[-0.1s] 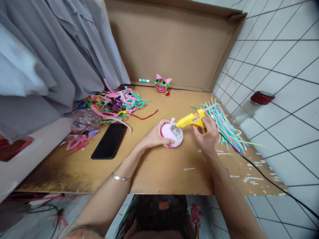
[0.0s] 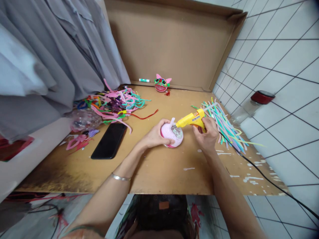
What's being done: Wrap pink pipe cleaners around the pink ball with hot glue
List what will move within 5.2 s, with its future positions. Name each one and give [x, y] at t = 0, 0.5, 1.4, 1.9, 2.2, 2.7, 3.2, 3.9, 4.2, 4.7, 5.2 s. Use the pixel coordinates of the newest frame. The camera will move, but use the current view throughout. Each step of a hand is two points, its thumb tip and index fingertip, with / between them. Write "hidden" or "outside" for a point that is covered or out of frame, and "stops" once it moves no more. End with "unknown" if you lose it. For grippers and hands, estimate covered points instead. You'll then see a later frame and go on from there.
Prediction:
yellow hot glue gun: [193, 119] [196, 117] [205, 121] [195, 117] stops
right hand: [194, 125]/[197, 120] [194, 124]/[197, 120] [203, 124]/[208, 123] [194, 125]/[199, 118] stops

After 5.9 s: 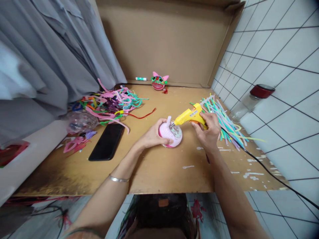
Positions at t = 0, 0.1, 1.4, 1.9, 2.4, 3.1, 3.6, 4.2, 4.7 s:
yellow hot glue gun: [192, 115] [193, 115] [200, 112] [202, 119] [194, 117] stops
right hand: [193, 121]/[197, 114] [194, 121]/[197, 114] [199, 118]/[202, 115] [201, 122]/[206, 120] [195, 122]/[196, 119] stops

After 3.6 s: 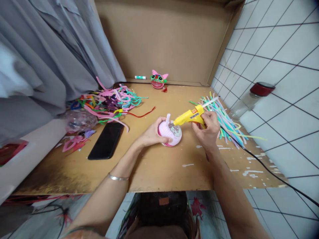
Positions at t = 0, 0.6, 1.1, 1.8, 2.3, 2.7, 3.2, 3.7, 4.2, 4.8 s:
yellow hot glue gun: [192, 116] [193, 115] [192, 115] [193, 115] [193, 115] [193, 115] [199, 112] [202, 120] [205, 124] [205, 124]
light pink pipe cleaner: [168, 118] [167, 118] [167, 118] [168, 118] [168, 118] [167, 117] [167, 118] [165, 115] [172, 116] [189, 119]
right hand: [194, 121]/[195, 117] [194, 121]/[195, 117] [193, 121]/[195, 117] [194, 120]/[196, 118] [194, 121]/[196, 118] [194, 121]/[196, 118] [195, 119]/[200, 116] [201, 122]/[208, 120] [176, 126]/[179, 112] [176, 124]/[174, 126]

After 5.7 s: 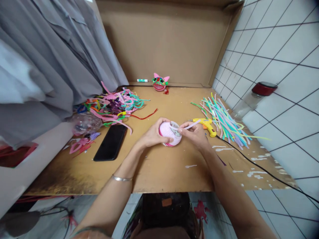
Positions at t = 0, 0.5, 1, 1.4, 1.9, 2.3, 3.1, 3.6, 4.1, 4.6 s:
light pink pipe cleaner: [190, 126] [190, 129] [189, 129] [189, 131] [189, 131] [188, 131] [186, 136] [186, 144] [187, 144] [182, 143]
left hand: [172, 141]/[169, 124] [173, 141]/[169, 124] [174, 140]/[169, 124] [170, 125]/[169, 124] [171, 125]/[169, 124] [172, 126]/[169, 124] [170, 127]/[169, 124] [172, 128]/[171, 124] [172, 129]/[172, 124] [170, 128]/[169, 124]
right hand: [177, 130]/[179, 131] [178, 131]/[179, 133] [177, 132]/[178, 134] [176, 133]/[177, 135] [175, 133]/[177, 135] [175, 133]/[177, 135] [176, 137]/[175, 132] [186, 130]/[182, 128] [182, 130]/[178, 126] [172, 138]/[168, 122]

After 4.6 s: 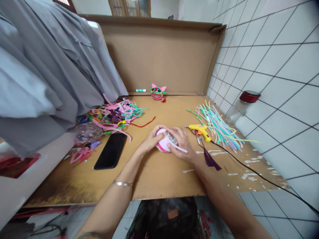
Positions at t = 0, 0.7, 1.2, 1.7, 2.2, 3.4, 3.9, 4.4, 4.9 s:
right hand: [169, 144]/[165, 129] [165, 146]/[164, 129] stops

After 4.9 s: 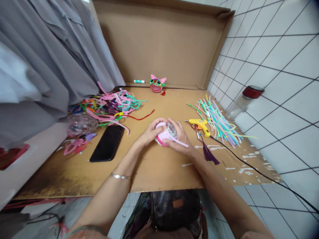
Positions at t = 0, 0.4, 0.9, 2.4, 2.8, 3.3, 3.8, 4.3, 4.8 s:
right hand: [163, 141]/[167, 120] [163, 141]/[168, 119] [163, 140]/[167, 120] [162, 140]/[163, 124] [163, 140]/[163, 123] [163, 140]/[163, 124] [164, 140]/[163, 126] [166, 137]/[163, 126] [167, 135]/[162, 125]

